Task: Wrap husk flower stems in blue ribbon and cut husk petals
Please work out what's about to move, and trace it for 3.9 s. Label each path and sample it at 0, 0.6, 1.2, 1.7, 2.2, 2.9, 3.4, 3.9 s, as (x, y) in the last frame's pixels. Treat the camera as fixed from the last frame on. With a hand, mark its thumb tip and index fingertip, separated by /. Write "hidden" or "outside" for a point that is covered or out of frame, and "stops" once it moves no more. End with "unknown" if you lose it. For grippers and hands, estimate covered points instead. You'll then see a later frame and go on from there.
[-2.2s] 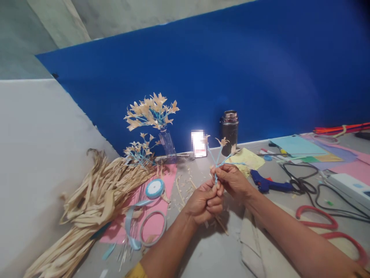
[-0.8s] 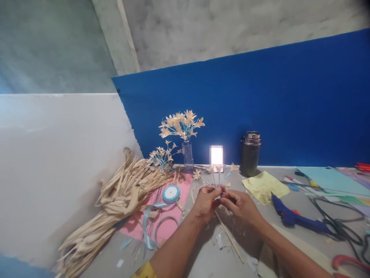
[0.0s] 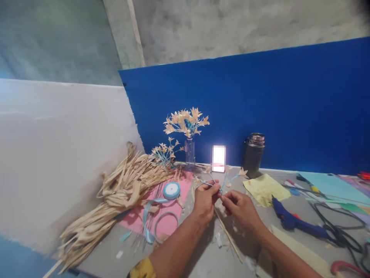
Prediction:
husk flower sprig with blue stem: (220, 188) (221, 187) (216, 182) (221, 185) (227, 188) (226, 179) (233, 194) (229, 191)
left hand: (222, 186)/(217, 185) (224, 187)/(220, 191) (219, 180)/(218, 185) (225, 186)/(224, 190) (233, 191)/(231, 195) (232, 198)/(229, 186) (230, 198)/(232, 194) (227, 197)/(227, 191)
right hand: (221, 197)/(225, 207) (223, 198)/(224, 204) (223, 201)/(221, 204) (229, 187)/(227, 192) (234, 186)/(233, 195) (230, 190)/(226, 190) (233, 188)/(228, 191) (229, 192)/(226, 195)

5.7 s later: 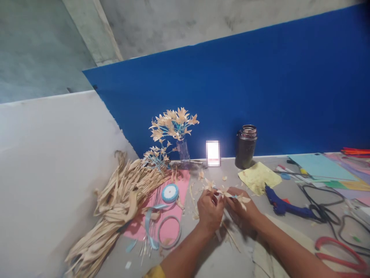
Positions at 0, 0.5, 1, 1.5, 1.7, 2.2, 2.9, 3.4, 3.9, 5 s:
husk flower sprig with blue stem: (221, 193) (223, 193) (212, 184) (210, 182) (211, 182) (199, 173) (194, 178) (198, 179) (197, 179) (201, 182)
left hand: (221, 195)/(221, 197) (221, 193)/(221, 196) (218, 191)/(221, 195) (216, 190)/(219, 193) (217, 190)/(220, 192) (205, 185)/(210, 187) (196, 184)/(202, 187) (197, 188)/(203, 194) (198, 190)/(204, 194) (200, 193)/(206, 195)

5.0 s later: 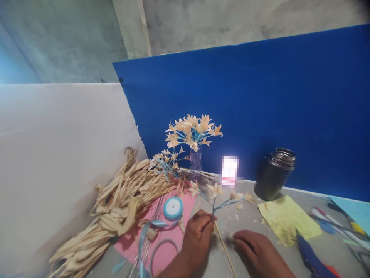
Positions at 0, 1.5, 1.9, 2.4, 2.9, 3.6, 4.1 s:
husk flower sprig with blue stem: (213, 207) (222, 223) (222, 221) (206, 205) (211, 202) (204, 198) (161, 183)
left hand: (212, 222)/(218, 226) (231, 241)/(232, 248) (228, 240)/(231, 249) (215, 221)/(219, 229) (217, 222)/(220, 226) (210, 214)/(212, 216) (164, 199)/(163, 197)
right hand: (235, 239)/(232, 246) (233, 250)/(228, 254) (231, 252)/(234, 267) (235, 242)/(237, 253) (237, 234)/(240, 245) (235, 242)/(236, 251) (234, 246)/(238, 258)

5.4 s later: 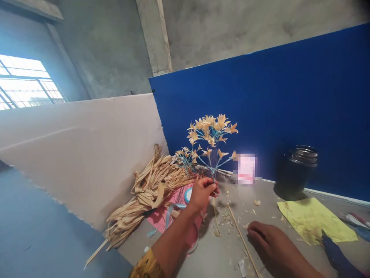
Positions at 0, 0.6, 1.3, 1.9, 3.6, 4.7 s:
husk flower sprig with blue stem: (214, 170) (243, 190) (232, 188) (187, 162) hidden hidden
thin wooden stick: (243, 240) (243, 240) (243, 240) (243, 240) (243, 240) (250, 246)
left hand: (219, 185)/(217, 186) (252, 214)/(251, 211) (237, 203)/(240, 204) (190, 176)/(191, 178) outside (231, 247)/(234, 228)
right hand: (248, 229)/(253, 242) (247, 223)/(248, 229) (248, 225)/(246, 230) (247, 229)/(250, 241) (274, 219)/(261, 233) (247, 231)/(250, 233)

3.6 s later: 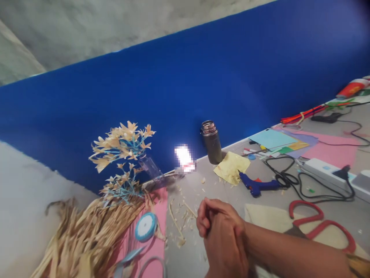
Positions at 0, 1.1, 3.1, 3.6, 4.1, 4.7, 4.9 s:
single corn husk leaf: hidden hidden hidden outside (162, 215) (198, 209) (199, 204)
thin wooden stick: (190, 210) (207, 233) (188, 220) stops
left hand: (236, 233)/(243, 228) (198, 247)/(195, 226) outside outside (149, 257)/(150, 263) (205, 224)/(201, 228) (204, 224)/(199, 231)
right hand: (206, 198)/(203, 219) (203, 219)/(206, 218) unknown

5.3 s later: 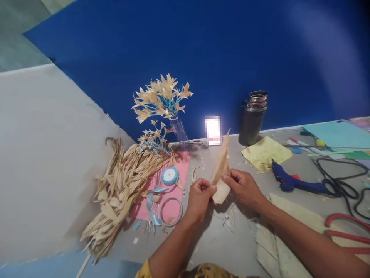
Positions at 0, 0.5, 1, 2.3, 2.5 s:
single corn husk leaf: (221, 172) (219, 171) (212, 183) (213, 175) (220, 166)
left hand: (220, 187)/(211, 188) (223, 187)/(212, 192) (202, 168)/(202, 179) (213, 174)/(212, 183) (219, 177)/(218, 181)
right hand: (224, 175)/(231, 185) (222, 178)/(228, 189) (218, 181)/(226, 193) (215, 186)/(214, 189) (219, 180)/(218, 185)

